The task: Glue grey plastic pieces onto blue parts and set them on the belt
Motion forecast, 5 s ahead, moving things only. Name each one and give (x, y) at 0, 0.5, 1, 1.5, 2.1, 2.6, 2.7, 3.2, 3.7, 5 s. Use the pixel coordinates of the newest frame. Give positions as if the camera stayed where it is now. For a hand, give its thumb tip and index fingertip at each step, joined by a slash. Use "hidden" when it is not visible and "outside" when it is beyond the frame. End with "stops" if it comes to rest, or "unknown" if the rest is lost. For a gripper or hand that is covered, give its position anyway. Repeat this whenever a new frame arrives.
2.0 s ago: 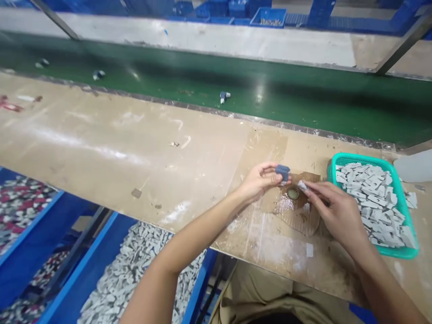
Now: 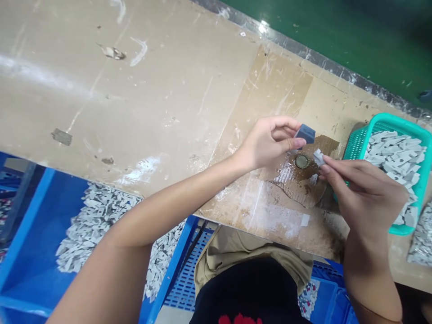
blue plastic part: (305, 135) (325, 162) (322, 164) (320, 162) (364, 130) (335, 116) (318, 46) hidden hidden hidden
blue plastic part: (425, 95) (425, 95) (425, 95) (425, 95) (425, 95) (425, 95) (425, 95) (409, 36) outside (319, 105)
small grey plastic piece: (319, 157) (321, 164) (308, 164) (301, 161) (271, 127) (252, 109) (247, 55) (229, 5) stops
left hand: (306, 144)/(306, 135) (315, 177)/(315, 164) (315, 178)/(314, 166) (314, 172)/(309, 164) (301, 142)/(299, 118) (303, 104)/(294, 94) (287, 53)/(284, 43) (324, 40)/(326, 13) (341, 52)/(351, 48) (327, 116)/(314, 107)
right hand: (323, 167)/(322, 155) (339, 173)/(353, 161) (331, 176)/(335, 162) (329, 174)/(317, 163) (402, 173)/outside outside/(431, 148) (386, 162)/(377, 148) (371, 165)/(351, 160) (362, 161)/(347, 158) (321, 164)/(313, 153)

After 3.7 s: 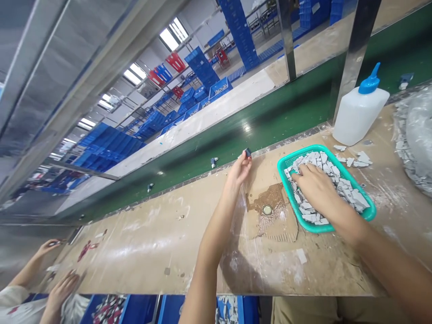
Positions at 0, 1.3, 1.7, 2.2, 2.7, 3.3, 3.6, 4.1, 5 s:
blue plastic part: (248, 153) (238, 189) (241, 186) (243, 183) (244, 184) (267, 205) (266, 206) (269, 206) (261, 202)
small grey plastic piece: hidden (283, 195) (281, 198) (280, 199) (280, 199) (282, 192) (283, 197) (281, 197) (264, 192)
left hand: (245, 153)/(246, 150) (232, 198)/(238, 190) (235, 195)/(238, 190) (239, 194)/(238, 189) (239, 191)/(239, 190) (264, 214)/(260, 207) (261, 215)/(258, 208) (262, 214)/(258, 207) (251, 207)/(250, 197)
right hand: (304, 178)/(299, 182) (264, 208)/(264, 201) (265, 213)/(262, 212) (264, 215)/(260, 214) (263, 211)/(259, 211) (266, 206)/(252, 204) (266, 208)/(253, 207) (272, 208)/(249, 211) (283, 182)/(279, 172)

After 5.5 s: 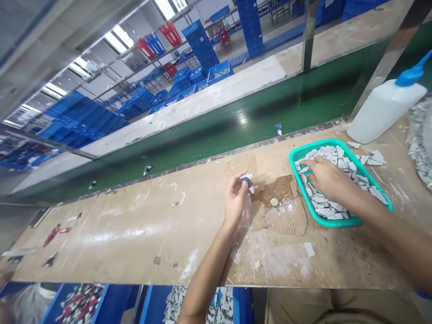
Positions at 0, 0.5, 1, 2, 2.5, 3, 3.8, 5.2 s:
blue plastic part: (247, 183) (230, 140) (217, 144) stops
blue plastic part: (278, 129) (278, 129) (271, 127) (239, 193) (220, 205) (236, 198) (245, 189) (272, 200)
small grey plastic piece: (249, 176) (233, 137) (221, 142) stops
small grey plastic piece: hidden hidden (299, 160) (283, 186) (290, 191) (292, 191) (289, 190) (282, 193)
left hand: (252, 182)/(247, 174) (232, 139)/(230, 136) (266, 133)/(263, 129) (252, 187)/(258, 179) (249, 189)/(251, 185) (258, 186)/(259, 184) (255, 188)/(254, 187) (273, 206)/(269, 200)
right hand: (310, 172)/(301, 163) (304, 171)/(297, 165) (308, 161)/(300, 153) (279, 190)/(275, 191) (272, 204)/(271, 201) (274, 206)/(271, 204) (275, 200)/(266, 199) (280, 200)/(262, 205)

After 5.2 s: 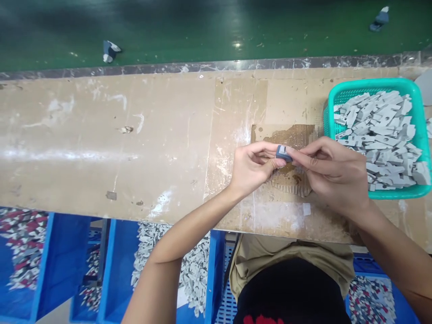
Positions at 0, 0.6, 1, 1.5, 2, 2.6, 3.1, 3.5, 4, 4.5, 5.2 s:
blue plastic part: (283, 155) (245, 140) (239, 135) (224, 62) (211, 54) stops
blue plastic part: (380, 19) (380, 19) (380, 19) (380, 19) outside (346, 18) (277, 120) (268, 119) (261, 113) (264, 115) (298, 148)
small grey plastic piece: (282, 148) (246, 129) (238, 125) (229, 58) (218, 52) stops
small grey plastic piece: hidden hidden hidden hidden (299, 125) (317, 119) (301, 147) (298, 147) (296, 147) (303, 140) (315, 141)
left hand: (299, 164)/(288, 153) (265, 144)/(257, 124) (273, 131)/(258, 122) (240, 45)/(233, 39) (309, 15)/(292, 5) (304, 59)/(297, 51) (276, 122)/(274, 114) (275, 118)/(277, 110) (267, 115)/(271, 102) (271, 118)/(267, 111) (297, 160)/(298, 147)
right hand: (305, 158)/(280, 159) (395, 111)/(389, 90) (343, 134)/(336, 125) (326, 140)/(322, 136) (330, 131)/(329, 124) (371, 120)/(366, 114) (322, 151)/(301, 144) (288, 157)/(289, 147) (282, 161)/(281, 154) (286, 159)/(281, 151) (319, 146)/(310, 133)

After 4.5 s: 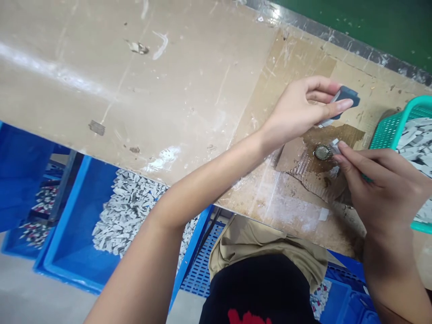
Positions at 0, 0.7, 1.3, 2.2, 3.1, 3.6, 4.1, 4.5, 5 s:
blue plastic part: (346, 97) (350, 151) (345, 152) (284, 120) (258, 7) stops
blue plastic part: outside outside outside outside outside outside hidden hidden (377, 91)
small grey plastic piece: (335, 146) (353, 150) (336, 148) (282, 109) (267, 8) stops
small grey plastic piece: hidden hidden hidden hidden (421, 133) (411, 147) outside (351, 150) (329, 151)
left hand: (347, 104)/(343, 95) (350, 162)/(359, 148) (362, 161)/(364, 148) (336, 128)/(332, 106) (383, 35)/(389, 16) (426, 53)/outside (423, 103)/(380, 97) (360, 109)/(332, 101) (360, 108)/(336, 105)
right hand: (335, 157)/(335, 147) (397, 155)/(426, 133) (380, 161)/(382, 140) outside/(423, 135) (403, 145)/(398, 132) (400, 156)/(397, 134) (426, 154)/(416, 144) (350, 155)/(335, 151) (334, 160)/(328, 159)

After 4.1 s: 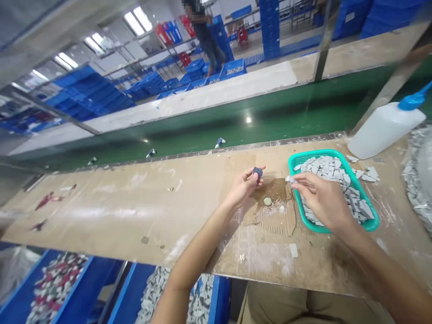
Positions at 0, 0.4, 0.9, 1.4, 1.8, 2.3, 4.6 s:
blue plastic part: (257, 173) (239, 180) (242, 180) (250, 179) (273, 196) (275, 197) (236, 139)
small grey plastic piece: (290, 179) (285, 194) (294, 194) (294, 193) (309, 185) (298, 192) (239, 137)
white glue bottle with blue nozzle: (383, 129) (383, 129) (383, 129) (383, 129) (383, 129) (383, 129) (354, 123)
left hand: (261, 173)/(264, 168) (248, 183)/(246, 178) (249, 181)/(249, 179) (250, 185)/(248, 182) (267, 204)/(264, 195) (268, 203)/(265, 196) (396, 130)/(366, 108)
right hand: (294, 184)/(288, 181) (270, 198)/(267, 198) (265, 205)/(267, 205) (270, 201)/(264, 199) (278, 194)/(263, 188) (275, 198)/(262, 195) unknown

